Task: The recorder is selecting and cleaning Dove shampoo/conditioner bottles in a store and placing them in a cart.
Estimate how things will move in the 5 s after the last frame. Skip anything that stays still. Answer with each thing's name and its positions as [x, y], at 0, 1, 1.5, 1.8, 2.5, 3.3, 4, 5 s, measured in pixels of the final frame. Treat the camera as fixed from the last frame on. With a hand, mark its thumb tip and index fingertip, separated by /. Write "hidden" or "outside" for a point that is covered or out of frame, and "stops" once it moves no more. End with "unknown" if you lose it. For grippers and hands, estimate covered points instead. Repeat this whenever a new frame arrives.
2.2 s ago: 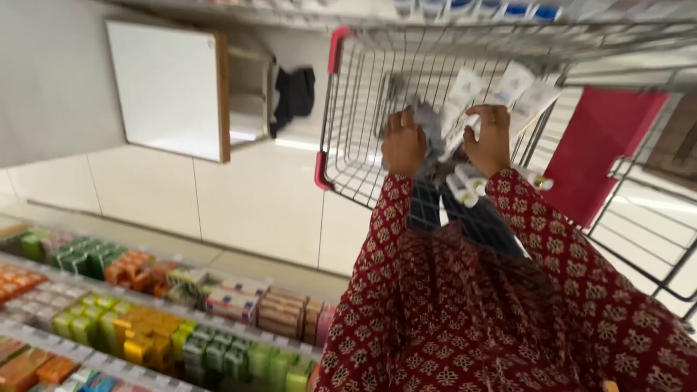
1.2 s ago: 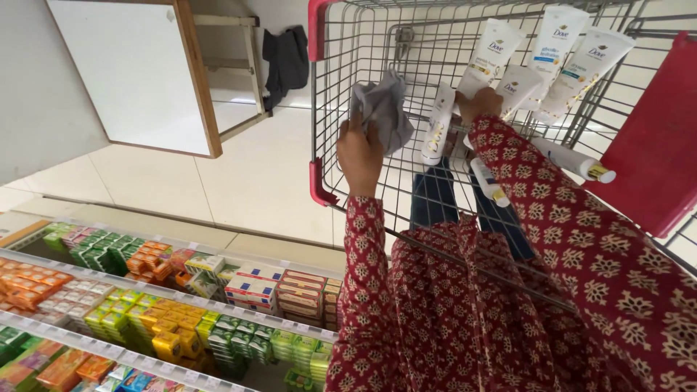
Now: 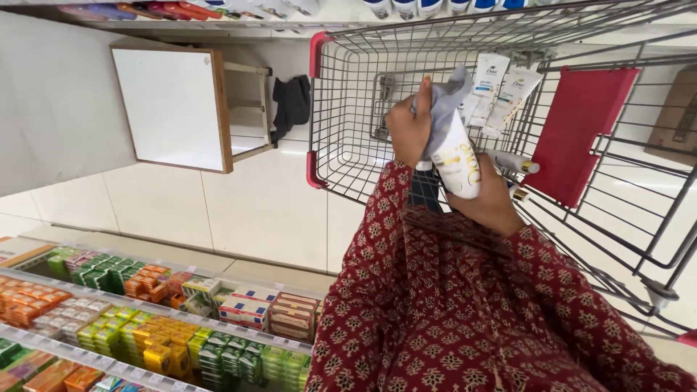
grey cleaning cloth: [446, 103] [421, 145] [468, 153] [489, 168] [437, 149] [413, 181] stops
white Dove tube with yellow label: [456, 156] [465, 239] [515, 187] [513, 161] [516, 210] outside outside hidden
left hand: [429, 85]/[429, 103] [419, 146]/[425, 137] [490, 179]/[471, 144] [487, 202]/[500, 181] [435, 177]/[436, 158] [438, 48]/outside outside [412, 81]/[390, 52]
right hand: [446, 196]/[467, 162] [455, 219]/[460, 190] [486, 169]/[475, 139] [512, 156]/[492, 141] [522, 146]/[481, 135] [443, 39]/outside outside [462, 86]/[460, 77]

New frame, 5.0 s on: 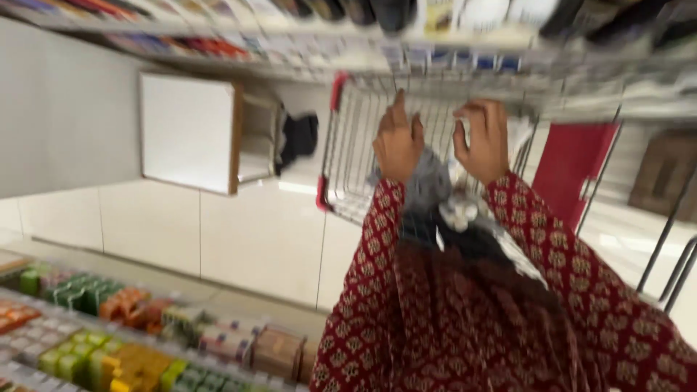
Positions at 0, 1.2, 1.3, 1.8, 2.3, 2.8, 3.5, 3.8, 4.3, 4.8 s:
grey cleaning cloth: [427, 183] [385, 157] [383, 154] [406, 164] [452, 135] [426, 175] [470, 155] [475, 190] [442, 153] [488, 202]
white Dove tube with purple label: [429, 170] [429, 170] [438, 168] [433, 149] [452, 192] [456, 232] [468, 251] [474, 222] [478, 230] [509, 205]
left hand: [417, 115]/[400, 88] [379, 169]/[368, 166] [381, 173]/[369, 170] [406, 183]/[393, 183] [463, 181]/[451, 149] [412, 144]/[420, 158] [463, 169]/[458, 138] [482, 221]/[491, 197] [453, 179]/[440, 149] [486, 240]/[487, 215]
right hand: [460, 122]/[459, 114] [442, 197]/[451, 198] [429, 201]/[445, 194] [427, 195]/[450, 179] [429, 211]/[455, 187] [442, 234]/[460, 202] [441, 241]/[457, 199] [467, 238]/[482, 197] [481, 202]/[471, 189] [491, 204]/[486, 184]

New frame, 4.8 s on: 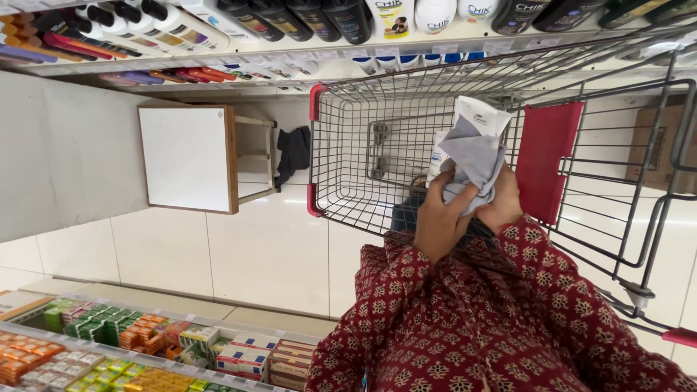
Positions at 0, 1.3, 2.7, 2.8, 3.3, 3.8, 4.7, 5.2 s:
grey cleaning cloth: [472, 161] [437, 169] [419, 172] [419, 172] [419, 172] [419, 172] [419, 172] [423, 178]
white Dove tube with purple label: [479, 131] [457, 166] outside outside outside outside hidden hidden
left hand: [477, 205]/[474, 179] [427, 163]/[435, 167] outside outside outside outside [418, 161]/[410, 146] [426, 191]/[411, 173]
right hand: [478, 169]/[472, 152] [474, 157]/[451, 160] outside outside outside outside [455, 169]/[460, 158] [443, 191]/[445, 189]

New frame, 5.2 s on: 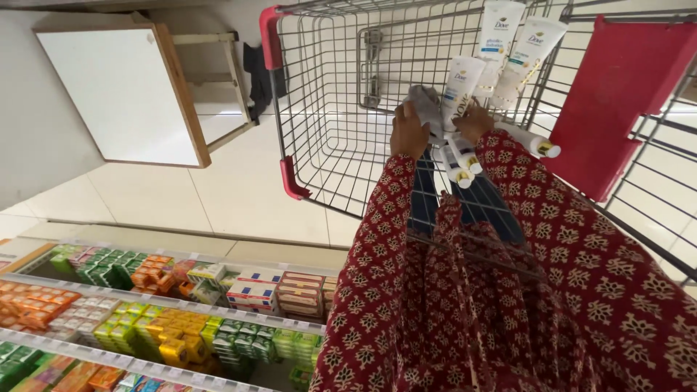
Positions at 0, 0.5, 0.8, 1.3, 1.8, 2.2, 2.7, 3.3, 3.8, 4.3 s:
grey cleaning cloth: [427, 111] [429, 110] [424, 107] [413, 109] [427, 106] [394, 115] [448, 164] [457, 203] [438, 205] [467, 193]
white Dove tube with blue label: [460, 87] [463, 78] [456, 77] [441, 62] [444, 279] outside [476, 371] outside outside [490, 363]
left hand: [430, 127]/[411, 103] [428, 123]/[411, 98] [414, 106]/[408, 96] [399, 113]/[391, 103] [434, 92]/[421, 79] [373, 76]/[389, 73] [468, 171]/[450, 142] [458, 205]/[479, 218] [445, 190]/[432, 174] [500, 200]/[469, 153]
right hand: [452, 121]/[455, 117] [444, 117]/[459, 110] [441, 108]/[464, 96] [439, 93]/[443, 82] [426, 186]/[433, 147] [428, 216]/[437, 162] [514, 151]/[462, 128] [557, 126]/[469, 126] [602, 120]/[489, 111] [505, 144]/[478, 138]

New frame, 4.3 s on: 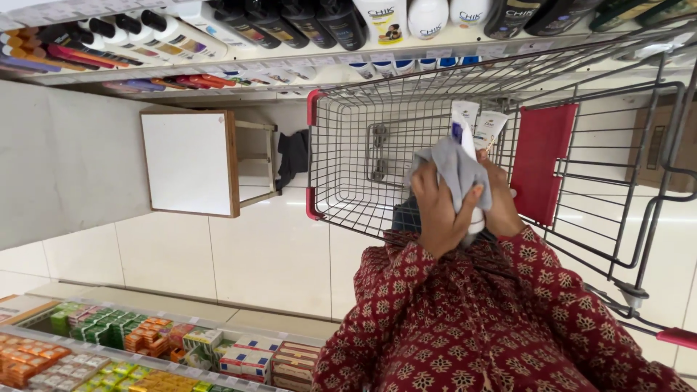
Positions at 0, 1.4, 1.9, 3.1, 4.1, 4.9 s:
grey cleaning cloth: [455, 172] [466, 179] [432, 168] [434, 160] stops
white Dove tube with blue label: [466, 169] [484, 135] [520, 134] outside outside hidden
left hand: [480, 189]/[456, 162] [486, 212]/[493, 208] [463, 206]/[465, 191] outside outside [439, 189]/[437, 182]
right hand: [480, 160]/[462, 162] [502, 152]/[462, 153] [524, 124]/[484, 121] outside outside [456, 196]/[464, 180]

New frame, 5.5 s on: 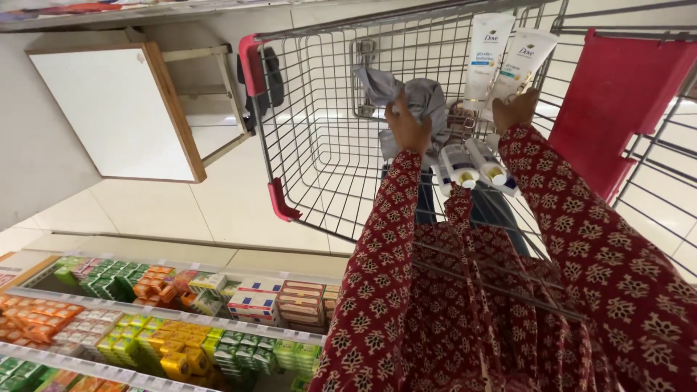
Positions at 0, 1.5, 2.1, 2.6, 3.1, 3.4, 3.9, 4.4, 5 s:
grey cleaning cloth: [414, 107] [508, 370] [419, 267] outside outside outside outside outside outside
white Dove tube with blue label: [486, 56] [433, 121] [458, 170] [496, 116] [490, 112] [496, 129] [522, 104] [522, 137] [502, 206]
left hand: [425, 115]/[402, 87] [499, 169]/[501, 138] [406, 94]/[406, 93] [486, 186]/[447, 134] [532, 229]/[537, 196] [528, 186]/[494, 142] [529, 237]/[533, 224] [467, 202]/[478, 207] [472, 155]/[440, 85]
right hand: [497, 102]/[526, 90] [448, 199]/[463, 169] [451, 221]/[486, 169] [526, 179]/[480, 151] [568, 167]/[497, 143] [565, 176]/[515, 128] [611, 161]/[503, 148] [547, 159]/[488, 180] [511, 208]/[484, 259]

